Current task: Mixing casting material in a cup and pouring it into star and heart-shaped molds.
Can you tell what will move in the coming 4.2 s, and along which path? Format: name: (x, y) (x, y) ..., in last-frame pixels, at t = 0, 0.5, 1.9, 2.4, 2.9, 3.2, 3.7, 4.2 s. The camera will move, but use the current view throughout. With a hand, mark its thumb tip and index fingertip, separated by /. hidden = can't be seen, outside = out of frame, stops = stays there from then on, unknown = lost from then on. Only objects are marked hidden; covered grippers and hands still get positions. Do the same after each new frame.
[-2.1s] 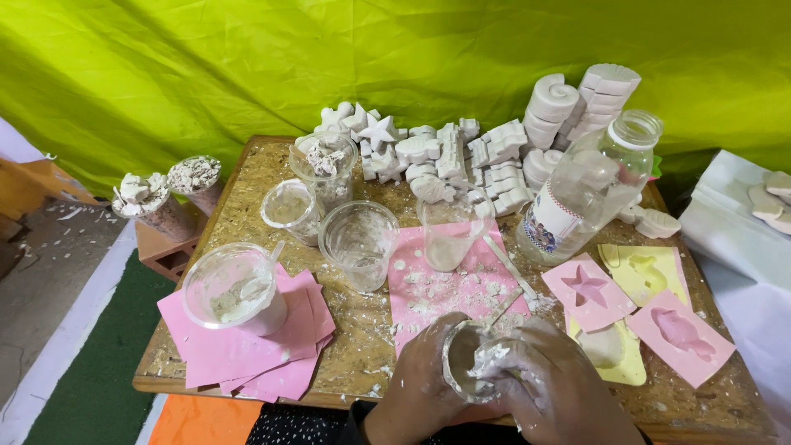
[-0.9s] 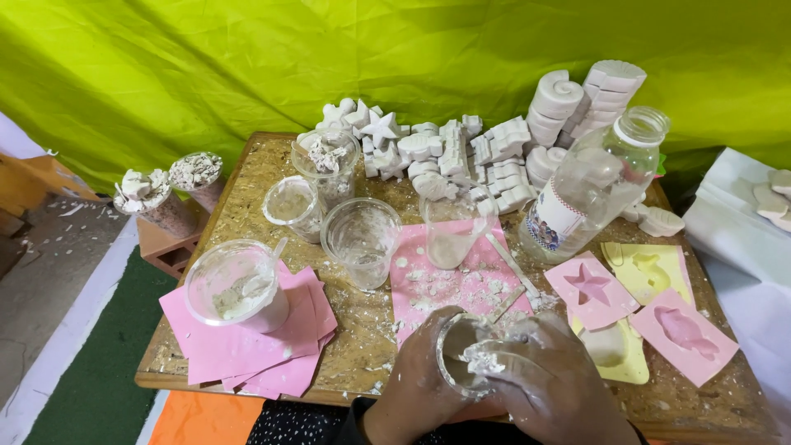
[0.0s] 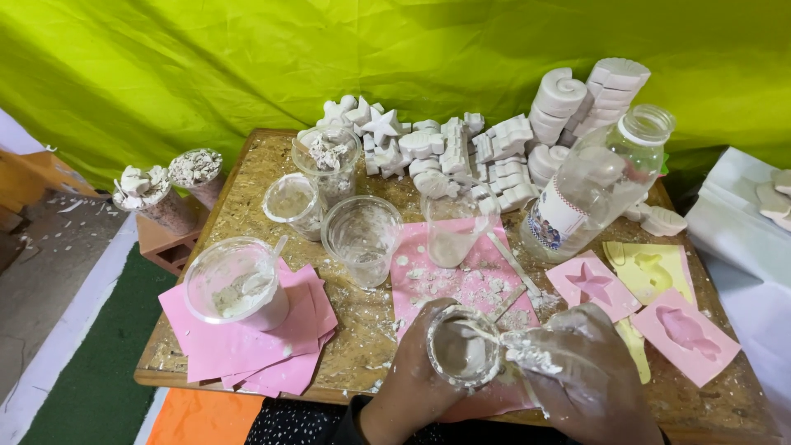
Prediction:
small plastic mixing cup: (463, 347) (457, 342) (452, 331) stops
left hand: (485, 374)/(455, 303) (487, 368)/(456, 301) (478, 356)/(451, 301) (478, 358)/(452, 298) (482, 360)/(454, 299) (480, 360)/(451, 298) (482, 379)/(428, 288) (279, 355)/(217, 369)
right hand: (519, 368)/(530, 348) (532, 376)/(537, 364) (554, 354)/(575, 342) (556, 352)/(550, 330) (558, 351)/(555, 327) (567, 346)/(557, 326) (557, 358)/(545, 334) (525, 347)/(541, 323)

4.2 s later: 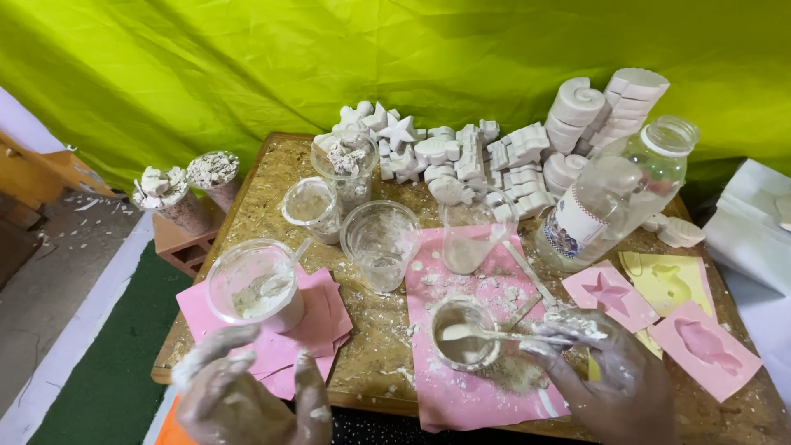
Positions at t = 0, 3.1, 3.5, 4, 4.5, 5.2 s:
white plastic mixing spoon: (488, 334) (501, 332) (492, 332) (481, 346) (478, 351) (474, 363)
large clear cup of plaster powder: (256, 287) hidden (250, 303) (265, 285) stops
translucent powder spoon: (285, 272) hidden (285, 298) (294, 279) stops
right hand: (537, 355)/(553, 331) (547, 410)/(574, 324) (529, 351)/(538, 317) (505, 374)/(507, 340) (501, 377)/(501, 352) (506, 384)/(506, 342)

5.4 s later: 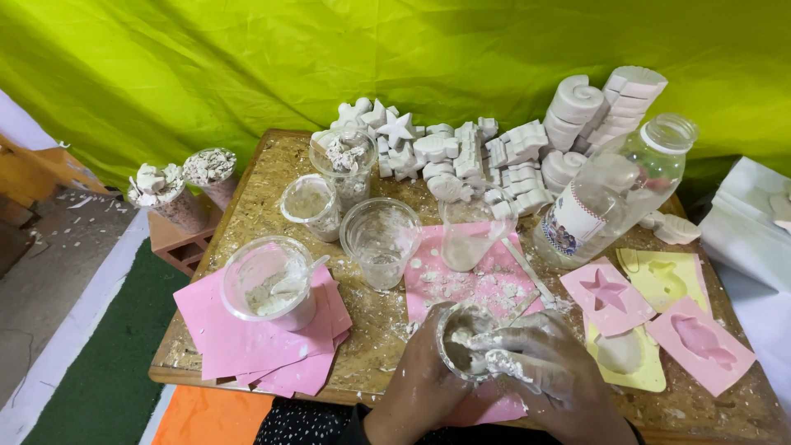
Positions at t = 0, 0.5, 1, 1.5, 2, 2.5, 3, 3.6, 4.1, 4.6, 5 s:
white plastic mixing spoon: (470, 339) (478, 361) (478, 366) (475, 352) (470, 358) (471, 354) (479, 354) (478, 351) (474, 365) (482, 364) (485, 343)
left hand: (488, 362)/(477, 321) (480, 360)/(469, 329) (488, 370)/(477, 329) (486, 367)/(470, 322) (475, 366)/(452, 307) (489, 371)/(473, 323) (483, 375)/(464, 311) (484, 369)/(481, 339) (479, 378)/(470, 327) (482, 374)/(472, 318) (487, 371)/(479, 330)
right hand: (504, 383)/(522, 341) (510, 380)/(503, 342) (507, 381)/(486, 371) (511, 383)/(516, 339) (503, 371)/(502, 349) (501, 372)/(491, 343) (506, 392)/(508, 343) (533, 377)/(543, 377) (517, 396)/(515, 372) (505, 397)/(506, 354) (534, 366)/(540, 343)

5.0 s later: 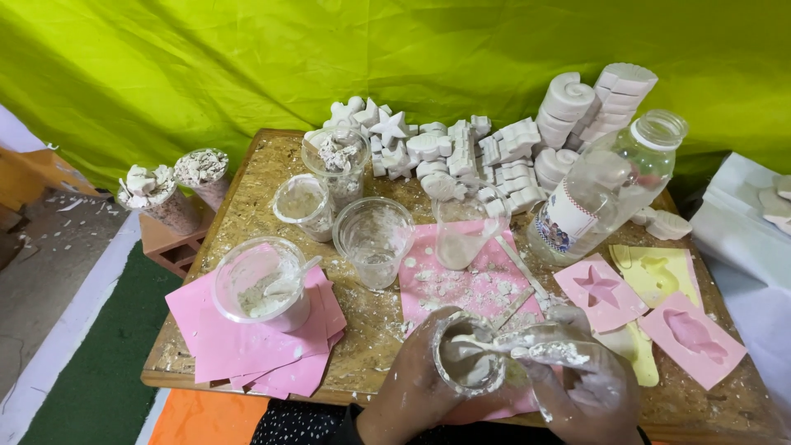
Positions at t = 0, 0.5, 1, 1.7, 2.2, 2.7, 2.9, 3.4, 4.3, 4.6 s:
small plastic mixing cup: (468, 355) (460, 341) (470, 334) stops
white plastic mixing spoon: (480, 344) (471, 337) (500, 326) (503, 309) (458, 312) (462, 317) (464, 316) (455, 311) stops
thin scraping stick: (514, 309) (514, 309) (514, 309) (529, 306) (540, 321) (500, 320) (501, 321) (496, 323) (493, 324) (498, 338)
left hand: (482, 371)/(474, 330) (481, 367)/(451, 299) (487, 380)/(440, 297) (500, 324)/(497, 310) (454, 314)/(453, 298) (444, 325)/(452, 302) (440, 326)/(446, 297) (441, 318)/(436, 300) stops
right hand: (529, 365)/(535, 342) (529, 365)/(527, 330) (560, 325)/(542, 290) (553, 332)/(535, 304) (595, 341)/(583, 319) (536, 362)/(529, 335) (527, 359)/(522, 335) (542, 355)/(543, 335) (523, 362)/(512, 339) (536, 373)/(536, 347)

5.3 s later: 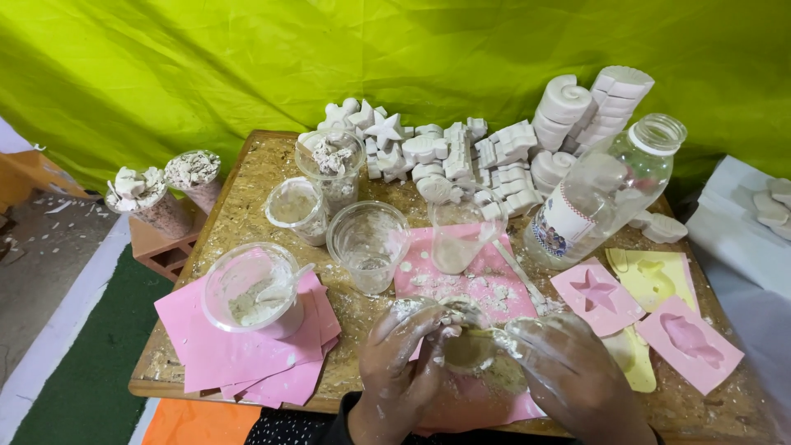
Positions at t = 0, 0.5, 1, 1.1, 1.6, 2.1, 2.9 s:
white plastic mixing spoon: (452, 326) (450, 317) (462, 329) (465, 332) (477, 343) (477, 354) (485, 344)
thin scraping stick: (491, 331) (503, 342) (534, 305) (508, 303) (504, 307) (500, 311) (500, 311)
left hand: (436, 334)/(439, 309) (432, 327)/(434, 302) (445, 332)/(449, 305) (450, 339)/(452, 311) (472, 383)/(465, 299) (499, 379)/(493, 331) (499, 379)/(481, 308)
right hand: (520, 367)/(519, 346) (556, 367)/(547, 344) (578, 325)/(580, 306) (555, 319)/(546, 302) (498, 357)/(501, 310) (521, 369)/(519, 343) (510, 384)/(520, 374)

